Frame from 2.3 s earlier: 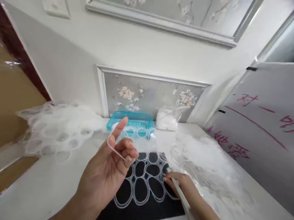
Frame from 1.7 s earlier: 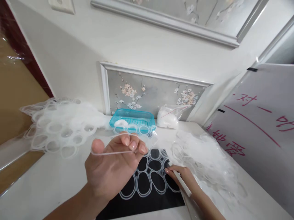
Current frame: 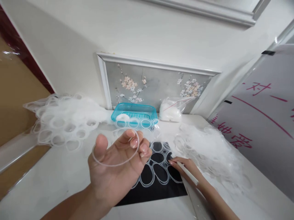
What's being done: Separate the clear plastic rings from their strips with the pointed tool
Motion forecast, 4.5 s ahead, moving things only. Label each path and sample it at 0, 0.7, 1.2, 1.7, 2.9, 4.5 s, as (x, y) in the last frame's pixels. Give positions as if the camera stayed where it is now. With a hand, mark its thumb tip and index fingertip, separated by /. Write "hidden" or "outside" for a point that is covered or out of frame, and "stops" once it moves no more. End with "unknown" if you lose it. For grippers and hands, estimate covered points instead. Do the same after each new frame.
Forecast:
white pointed craft knife: (187, 173) (187, 173) (188, 173) (181, 153) (183, 161) (202, 136)
thin clear plastic ring: (116, 148) (121, 146) (131, 150) (152, 166) (164, 186) (124, 159)
left hand: (102, 133)/(126, 136) (114, 131)/(134, 136) (129, 148)/(144, 146) (160, 194)/(174, 172) (170, 211)/(178, 175) (156, 157)/(159, 141)
right hand: (169, 161)/(169, 165) (169, 162)/(169, 166) (171, 162)/(169, 165) (188, 148)/(175, 146) (176, 159)/(172, 161) (171, 148)/(165, 156)

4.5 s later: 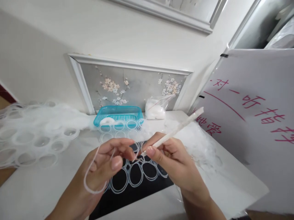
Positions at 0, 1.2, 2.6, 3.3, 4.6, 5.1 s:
white pointed craft knife: (172, 133) (199, 143) (183, 136) (134, 156) hidden (136, 157)
thin clear plastic ring: (97, 169) (72, 174) (94, 167) (108, 162) (137, 168) (151, 144)
thin clear plastic ring: (137, 154) (126, 146) (130, 161) (131, 143) (140, 168) (150, 144)
left hand: (130, 160)/(136, 144) (103, 145)/(108, 153) (120, 146)/(129, 154) (130, 153)/(131, 145) (143, 171)/(149, 157) (138, 157)/(145, 157)
right hand: (146, 148)/(144, 156) (150, 145)/(145, 145) (146, 145)/(145, 147) (132, 139)/(134, 145) (143, 185)/(125, 169) (143, 124)/(152, 141)

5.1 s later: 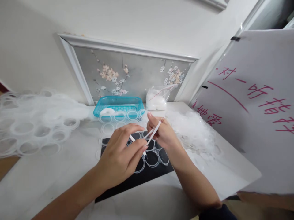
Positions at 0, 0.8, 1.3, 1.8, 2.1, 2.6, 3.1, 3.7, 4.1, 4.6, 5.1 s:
white pointed craft knife: (138, 145) (140, 150) (141, 150) (141, 150) (141, 151) (136, 137) (154, 147) (171, 151) (194, 144) (174, 126) (160, 114)
thin clear plastic ring: (153, 133) (145, 120) (167, 111) (143, 126) hidden hidden hidden hidden hidden hidden hidden
thin clear plastic ring: (152, 133) (145, 120) (168, 113) (144, 127) hidden hidden hidden hidden hidden hidden hidden
clear sheet of plastic rings: (126, 131) (126, 131) (126, 131) (123, 141) (121, 142) (123, 141) (124, 143) (123, 155) (124, 155) (126, 152) (133, 144)
left hand: (140, 146)/(148, 146) (147, 146)/(147, 121) unknown
right hand: (145, 113)/(154, 130) (146, 134)/(141, 110) (160, 115)/(161, 99) (140, 139)/(131, 123) (141, 148)/(134, 144) (141, 145)/(136, 134) (152, 152)/(154, 150) (168, 153)/(169, 155) (190, 138)/(188, 134) (141, 124)/(147, 128) (155, 121)/(155, 125)

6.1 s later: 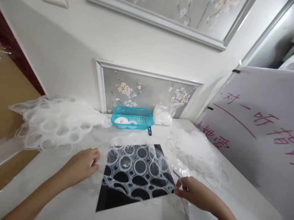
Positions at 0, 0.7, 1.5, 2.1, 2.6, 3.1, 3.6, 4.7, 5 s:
white pointed craft knife: (180, 178) (168, 133) (128, 150) (120, 144) (124, 144) (130, 162) (143, 138) (140, 162) (166, 133)
thin clear plastic ring: hidden hidden (131, 152) (127, 142) (127, 146) (121, 155) (136, 138) (134, 155) (158, 130)
thin clear plastic ring: hidden hidden (131, 152) (128, 142) (127, 146) (122, 155) (136, 139) (135, 155) (159, 131)
clear sheet of plastic rings: (136, 168) (137, 165) (133, 163) stops
left hand: (96, 164)/(93, 168) (114, 134)/(114, 135) (113, 179)/(116, 165) (114, 175)/(115, 166) (115, 175)/(115, 165) (116, 178)/(115, 165) (117, 180)/(115, 167) (116, 203)/(124, 168) (115, 206)/(123, 172)
right hand: (178, 189)/(178, 192) (163, 138)/(163, 140) (123, 155)/(121, 146) (116, 144)/(120, 148) (116, 149)/(119, 150) (117, 163)/(113, 165) (129, 136)/(129, 137) (128, 160)/(125, 161) (152, 128)/(150, 129)

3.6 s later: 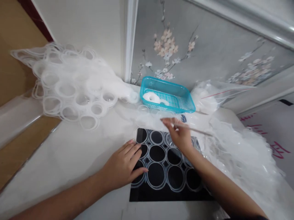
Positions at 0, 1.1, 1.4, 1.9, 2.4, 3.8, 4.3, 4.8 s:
white pointed craft knife: (188, 128) (175, 154) (226, 128) (198, 145) (196, 144) (207, 147) (207, 149) (231, 150)
thin clear plastic ring: (175, 125) (167, 143) (211, 121) (189, 141) (187, 141) hidden (200, 145) hidden
thin clear plastic ring: (176, 125) (168, 144) (212, 121) (191, 142) (189, 142) hidden (202, 145) hidden
left hand: (149, 170)/(143, 152) (147, 193)/(154, 155) (147, 197)/(152, 159) (174, 180)/(173, 151) (171, 177)/(172, 148) (182, 177)/(178, 149) (185, 175)/(183, 151) (201, 177)/(188, 153)
right hand: (165, 119)/(162, 120) (159, 147)/(154, 146) (202, 115)/(193, 114) (182, 138)/(177, 137) (178, 141)/(172, 141) (193, 142)/(186, 141) (190, 143)/(184, 142) (216, 136)/(207, 136)

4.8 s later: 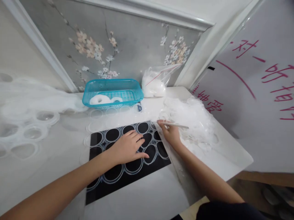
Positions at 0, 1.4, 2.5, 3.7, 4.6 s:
white pointed craft knife: (174, 125) (180, 125) (204, 96) (171, 123) (152, 128)
left hand: (150, 158)/(145, 141) (160, 156)/(153, 135) (158, 155)/(152, 135) (159, 154)/(155, 135) (158, 158)/(144, 136)
right hand: (160, 119)/(158, 120) (165, 119)/(162, 119) (183, 100)/(179, 100) (156, 126)/(156, 128) (143, 130)/(142, 132)

